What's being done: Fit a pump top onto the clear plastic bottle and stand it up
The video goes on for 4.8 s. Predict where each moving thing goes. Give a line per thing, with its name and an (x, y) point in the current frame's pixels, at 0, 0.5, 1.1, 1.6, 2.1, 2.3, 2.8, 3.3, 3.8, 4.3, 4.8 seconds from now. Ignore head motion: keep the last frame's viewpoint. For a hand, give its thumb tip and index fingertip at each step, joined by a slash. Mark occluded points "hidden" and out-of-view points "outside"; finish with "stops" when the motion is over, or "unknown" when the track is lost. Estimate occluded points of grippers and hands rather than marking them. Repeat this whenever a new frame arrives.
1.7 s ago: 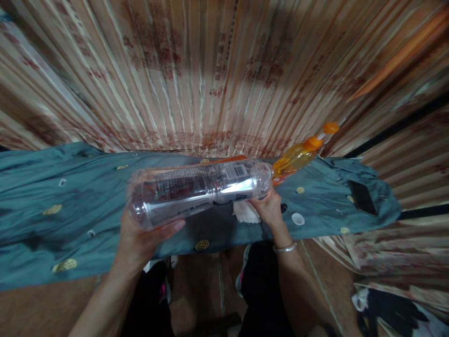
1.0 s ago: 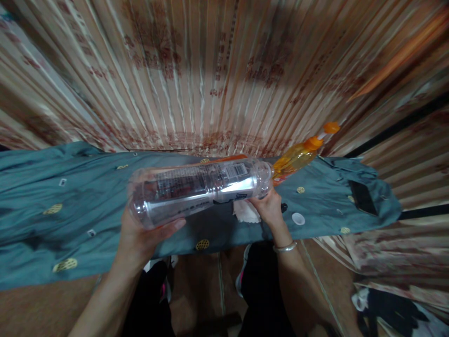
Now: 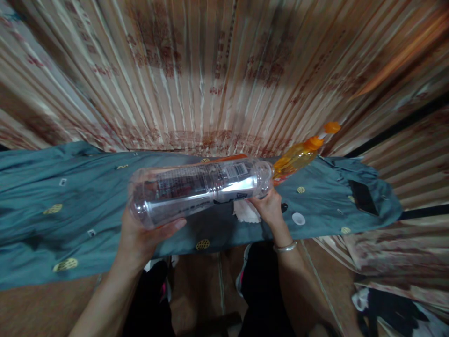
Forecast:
left hand: (187, 219)/(158, 183) (185, 219)/(158, 187) (187, 218)/(158, 180) (188, 219)/(160, 174) stops

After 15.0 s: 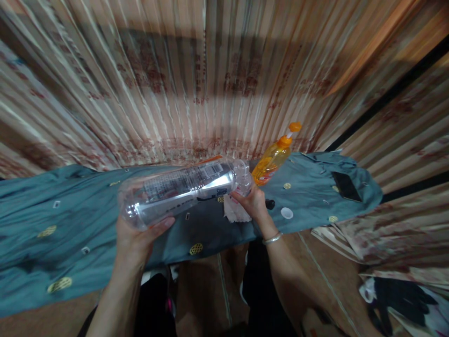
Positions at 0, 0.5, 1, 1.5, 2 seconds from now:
left hand: (177, 218)/(147, 193) (178, 219)/(149, 195) (175, 223)/(139, 186) stops

